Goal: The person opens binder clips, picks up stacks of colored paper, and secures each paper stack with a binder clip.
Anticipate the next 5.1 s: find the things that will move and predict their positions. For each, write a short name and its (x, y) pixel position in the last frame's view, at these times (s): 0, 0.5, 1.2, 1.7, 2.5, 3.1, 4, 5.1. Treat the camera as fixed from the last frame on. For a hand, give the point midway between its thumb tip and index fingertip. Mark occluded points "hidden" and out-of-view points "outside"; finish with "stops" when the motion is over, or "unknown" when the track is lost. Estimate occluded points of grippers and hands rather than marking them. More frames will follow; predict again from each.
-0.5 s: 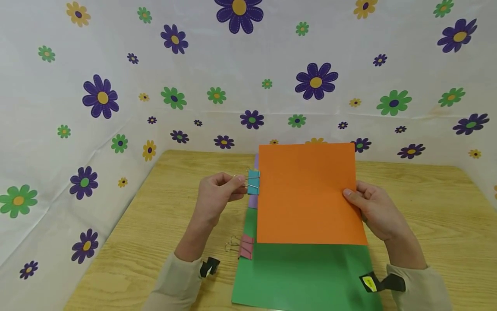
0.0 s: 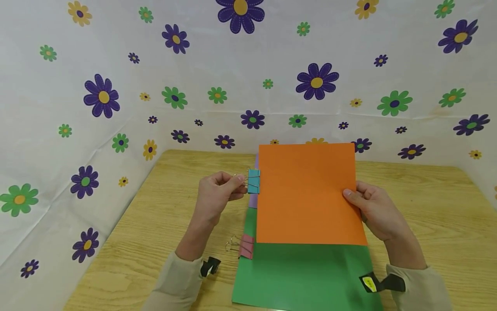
orange paper stack: (309, 193) (307, 193) (304, 193) (303, 193) (302, 193) (300, 193) (302, 198) (348, 198)
blue binder clip: (254, 181) (255, 182) (257, 183) (257, 183) (257, 182) (256, 180) (258, 186) (303, 184)
left hand: (235, 179) (236, 179) (239, 180) (239, 181) (239, 180) (235, 179) (239, 184) (277, 183)
right hand: (326, 187) (324, 187) (321, 188) (321, 187) (320, 188) (322, 188) (323, 194) (366, 193)

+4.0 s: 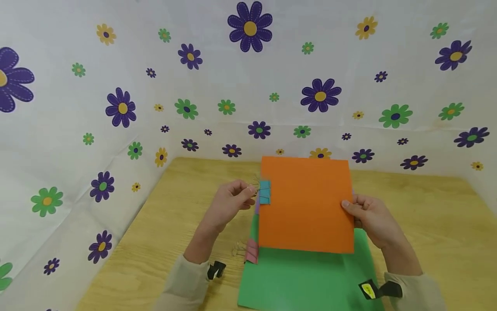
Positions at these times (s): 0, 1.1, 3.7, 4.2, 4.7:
orange paper stack: (306, 204) (351, 205) (432, 227) (427, 227) hidden
blue binder clip: (264, 192) (307, 191) (389, 214) (386, 215) hidden
left hand: (246, 190) (283, 189) (362, 206) (362, 206) unknown
right hand: (326, 201) (368, 200) unknown

